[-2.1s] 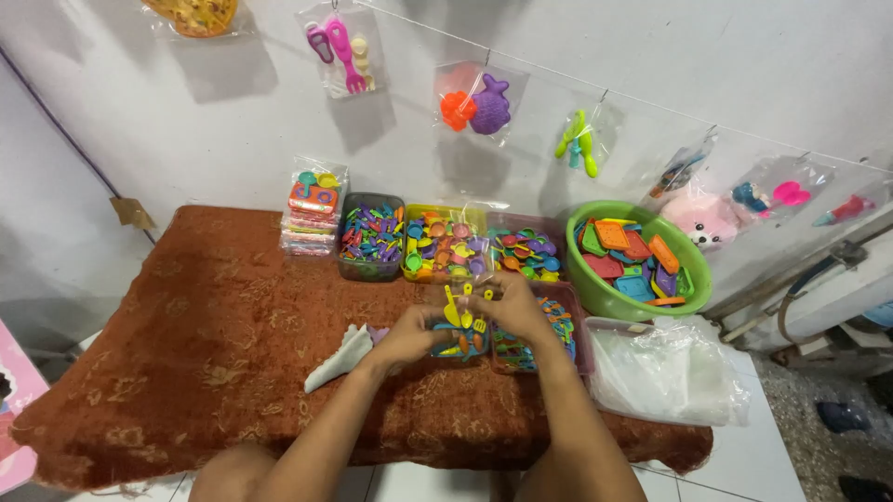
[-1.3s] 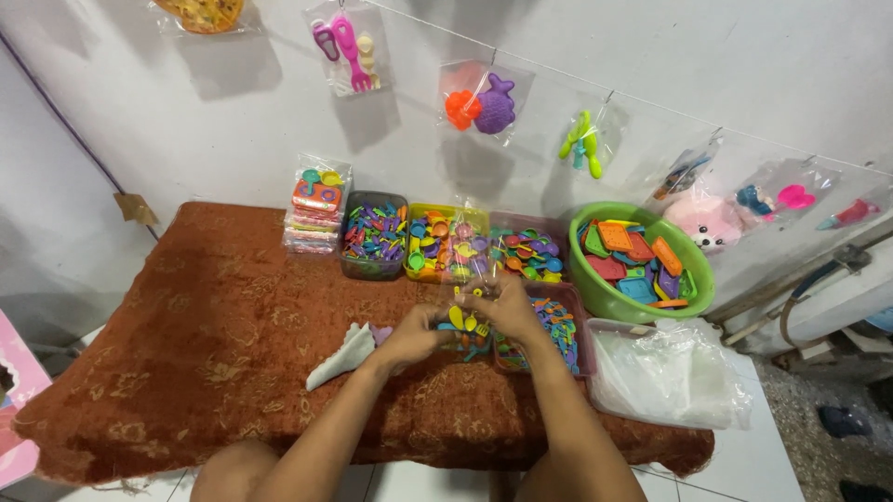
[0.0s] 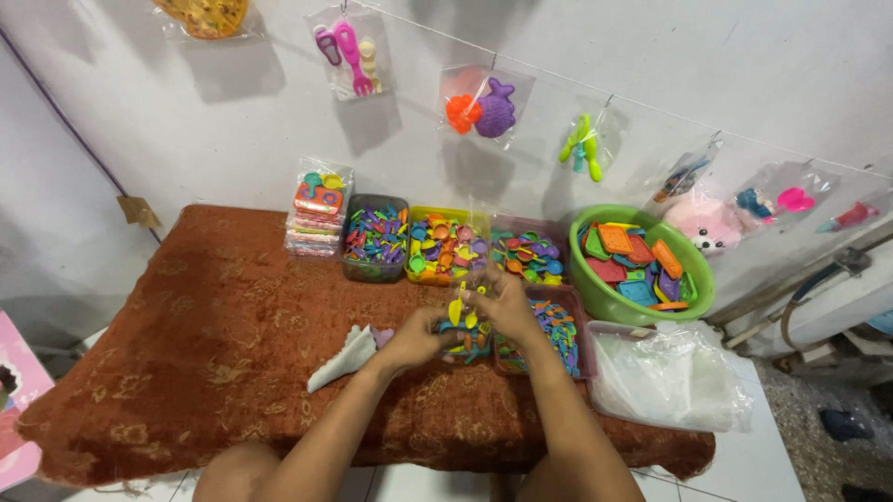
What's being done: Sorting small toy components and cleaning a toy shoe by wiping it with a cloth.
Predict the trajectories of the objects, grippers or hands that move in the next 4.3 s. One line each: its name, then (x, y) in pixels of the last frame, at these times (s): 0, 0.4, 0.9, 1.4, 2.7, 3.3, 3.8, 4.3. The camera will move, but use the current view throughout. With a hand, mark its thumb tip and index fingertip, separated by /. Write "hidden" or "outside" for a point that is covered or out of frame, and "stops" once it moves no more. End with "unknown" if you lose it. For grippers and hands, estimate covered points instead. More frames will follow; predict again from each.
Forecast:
clear plastic bag: (465, 286) (468, 286) (472, 285) (468, 270) (437, 241) (442, 238) (447, 238) (442, 233)
blue toy stove: (463, 337) (462, 339) (462, 332) (460, 326) (444, 301) (448, 298) (447, 299) (442, 294)
yellow toy utensils: (463, 310) (462, 311) (468, 321) (461, 323) (441, 297) (447, 292) (449, 302) (445, 295)
left hand: (464, 336)/(467, 324) (463, 337)/(464, 325) (463, 334)/(465, 313) (460, 335)/(459, 307) (454, 314)/(442, 281) (451, 300)/(441, 280) (447, 294)/(451, 283) (441, 285)/(440, 278)
right hand: (462, 297)/(465, 284) (459, 291)/(461, 280) (469, 279)/(468, 275) (469, 287)/(470, 273) unknown

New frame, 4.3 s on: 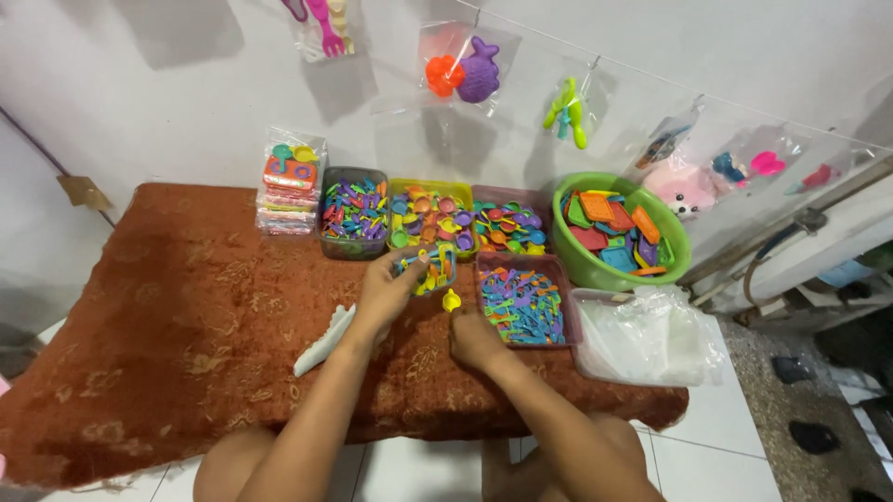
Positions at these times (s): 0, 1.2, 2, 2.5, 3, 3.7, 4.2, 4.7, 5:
clear plastic bag: (423, 206) (436, 235) (435, 279) (430, 290) (430, 288) (445, 289) (444, 287) (436, 291) (436, 287)
blue toy stove: (426, 269) (422, 284) (442, 332) (432, 339) (410, 333) (417, 342) (418, 343) (423, 341) (423, 335)
yellow toy utensils: (428, 271) hidden (440, 311) (429, 322) hidden hidden hidden hidden hidden
teal toy pan: hidden (467, 285) (469, 286) (462, 305) (479, 247) (478, 257) (468, 259) (458, 264) (458, 263)
left hand: (425, 260)/(423, 253) (433, 289)/(433, 276) (413, 271)/(405, 242) (420, 267)/(421, 260) (426, 283)/(425, 279) (437, 290)/(433, 288) (440, 284)/(439, 281) (437, 275)/(441, 280) (434, 274)/(437, 275)
right hand: (454, 334)/(458, 320) (444, 278)/(446, 277) (451, 297)/(447, 292) (448, 306)/(439, 299) (484, 244)/(487, 229) (483, 246)/(481, 237) (470, 248)/(467, 241) (469, 251)/(455, 247) (452, 274)/(451, 249)

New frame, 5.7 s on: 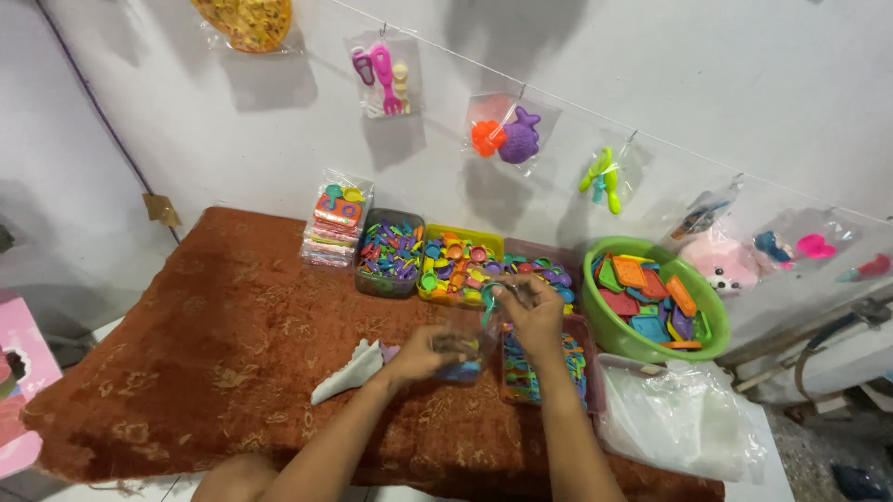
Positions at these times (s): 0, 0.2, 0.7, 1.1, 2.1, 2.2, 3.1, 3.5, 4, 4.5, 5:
clear plastic bag: (472, 328) (472, 332) (462, 316) (448, 292) (457, 296) (460, 297) (477, 294) (477, 289) (469, 282) (458, 284) (448, 287)
blue toy stove: (459, 370) (456, 375) (454, 365) (457, 345) (457, 343) (460, 343) (468, 348) (468, 347) (465, 340) stops
teal toy pan: (488, 300) (492, 300) (468, 313) (451, 285) (470, 306) (474, 303) (489, 328) (487, 324) (481, 319) (473, 314) (472, 317)
left hand: (467, 362)/(470, 334) (462, 359)/(470, 336) (460, 345)/(461, 326) (454, 311)/(459, 301) (464, 301)/(460, 294) (468, 306)/(463, 290) (475, 352)/(474, 332) (467, 347)/(471, 322) (462, 335)/(464, 318) (469, 338)/(472, 317) (467, 341)/(470, 328)
right hand: (493, 290)/(500, 282) (502, 288)/(507, 278) (479, 314)/(483, 294) (475, 322)/(475, 312) (467, 317)/(469, 299) (470, 314)/(475, 306) (490, 298)/(490, 300) (487, 314)/(489, 308) (490, 310)/(488, 297) (484, 317)/(482, 293) (478, 309)/(478, 303)

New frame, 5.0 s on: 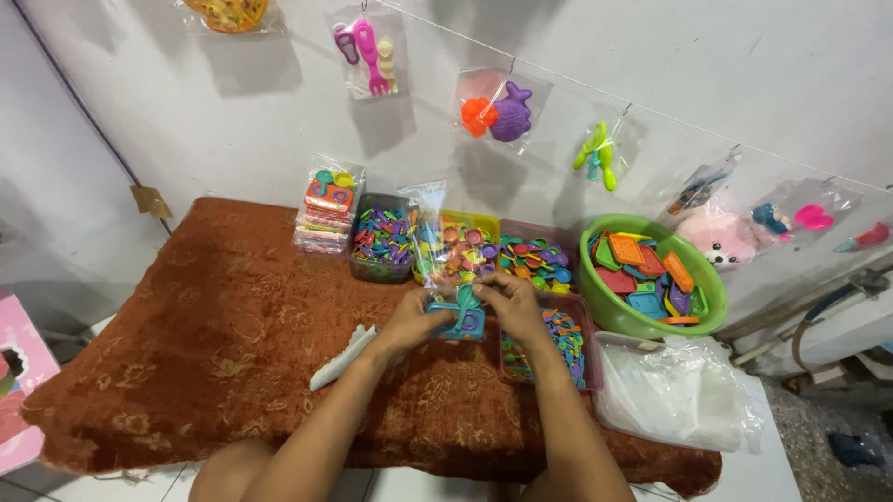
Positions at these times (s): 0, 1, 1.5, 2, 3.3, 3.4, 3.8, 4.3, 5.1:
clear plastic bag: (441, 268) (430, 247) (429, 241) (435, 301) (472, 344) (469, 338) (462, 312) (461, 319) (452, 318)
blue toy stove: (456, 321) (442, 306) (436, 306) (432, 335) (444, 403) (446, 396) (447, 371) stops
teal toy pan: (466, 297) (453, 280) (444, 280) (445, 308) (466, 389) (466, 380) (464, 355) stops
yellow toy pot: hidden (467, 329) (464, 325) (481, 294) (475, 334) (469, 326) (459, 301) (463, 304) (460, 335)
left hand: (461, 321)/(464, 308) (453, 290)/(447, 280) (434, 286)/(435, 269) (435, 310)/(440, 296) (453, 387)/(465, 374) (453, 378)/(461, 362) (454, 355)/(457, 335) stops
right hand: (472, 289)/(473, 283) (465, 314)/(461, 261) (464, 338)/(469, 330) (479, 307)/(479, 294) (497, 296)/(503, 287) (503, 293)/(511, 259) (460, 324)/(471, 282) (457, 318)/(464, 292) (464, 306)/(464, 293)

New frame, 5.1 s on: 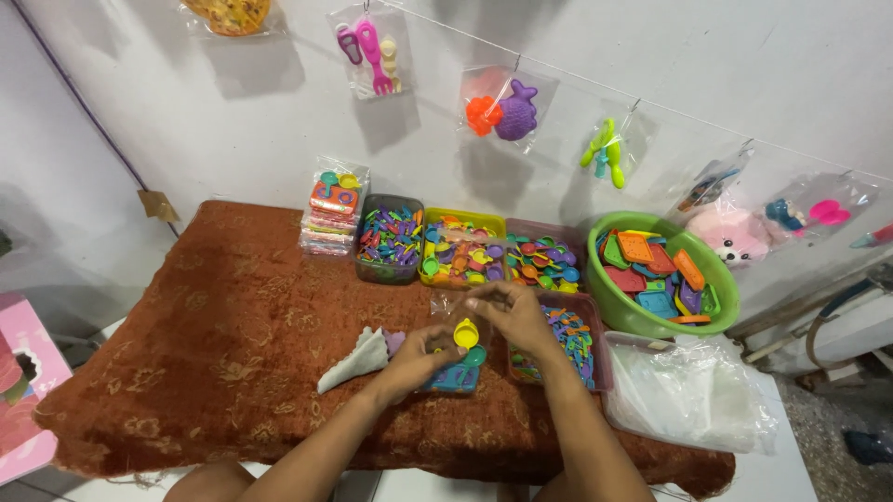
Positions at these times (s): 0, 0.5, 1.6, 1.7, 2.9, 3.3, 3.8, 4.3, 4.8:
clear plastic bag: (458, 318) (456, 317) (443, 293) (443, 293) (452, 280) (445, 278) (449, 279) stops
blue toy stove: (451, 376) (450, 373) (438, 345) (438, 344) (450, 341) (450, 341) (453, 338) (455, 333) (447, 331)
teal toy pan: (474, 356) (473, 351) (462, 321) (462, 319) (467, 313) (471, 311) stops
yellow toy pot: (466, 335) (459, 334) (439, 313) (439, 311) (446, 310) (442, 315) (447, 307) stops
left hand: (466, 355)/(465, 338) (464, 358)/(461, 336) (435, 296)/(441, 296) (435, 294)/(441, 295) (438, 293)/(444, 291) (437, 294)/(444, 294) (435, 283)/(442, 286) stops
right hand: (470, 306)/(469, 293) (463, 321)/(466, 310) (450, 334)/(450, 298) (447, 338)/(451, 297) (456, 312)/(460, 297) (456, 316)/(457, 299) (456, 329)/(458, 297) (459, 320)/(461, 290) (462, 313)/(462, 293)

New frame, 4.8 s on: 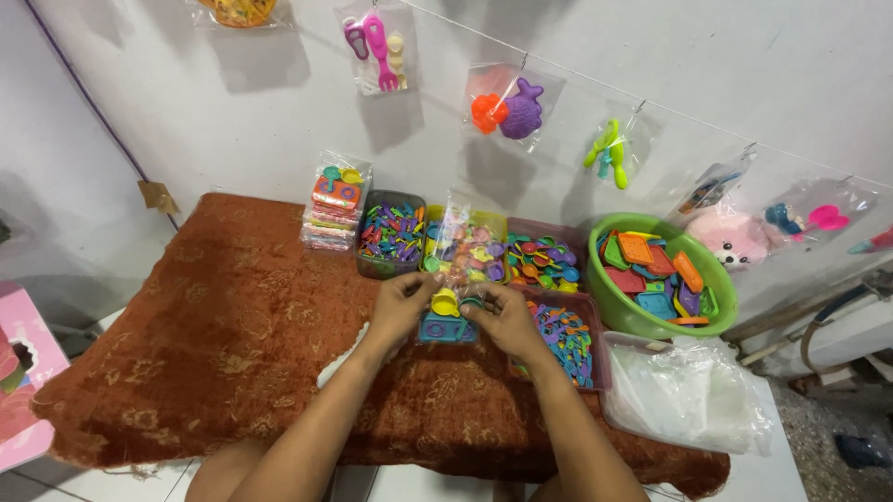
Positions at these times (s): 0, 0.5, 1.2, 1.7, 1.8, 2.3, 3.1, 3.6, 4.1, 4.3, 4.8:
clear plastic bag: (452, 272) (460, 271) (462, 264) (462, 267) (461, 267) (459, 269) (459, 293) (470, 311) (469, 293) (465, 294) (454, 275)
blue toy stove: (446, 329) (453, 328) (452, 319) (450, 324) (450, 322) (446, 316) (455, 312) (468, 331) (467, 317) (462, 315) (452, 296)
teal toy pan: (472, 304) (474, 306) (475, 308) (475, 312) (475, 309) (471, 306) (475, 302) (490, 307) (487, 283) (483, 280) (473, 260)
yellow toy pot: (444, 303) (451, 300) (450, 302) (449, 306) (449, 305) (446, 302) (451, 296) (465, 308) (462, 283) (458, 280) (448, 261)
left hand: (441, 282)/(442, 284) (444, 282)/(441, 278) (450, 287)/(443, 275) (438, 276)/(437, 271) (439, 275)/(438, 272) (438, 276)/(431, 265) (437, 287)/(439, 278) (458, 293)/(445, 276) (458, 302)/(447, 278) (454, 299)/(440, 273) (441, 292)/(427, 265)
right hand: (462, 311)/(462, 291) (472, 294)/(471, 285) (478, 284)/(484, 280) (484, 278)/(487, 276) (486, 277)/(487, 277) (495, 281)/(501, 272) (489, 285)/(492, 276) (503, 283)/(501, 276) (491, 296)/(505, 261) (482, 307)/(493, 270) (487, 291)/(495, 257)

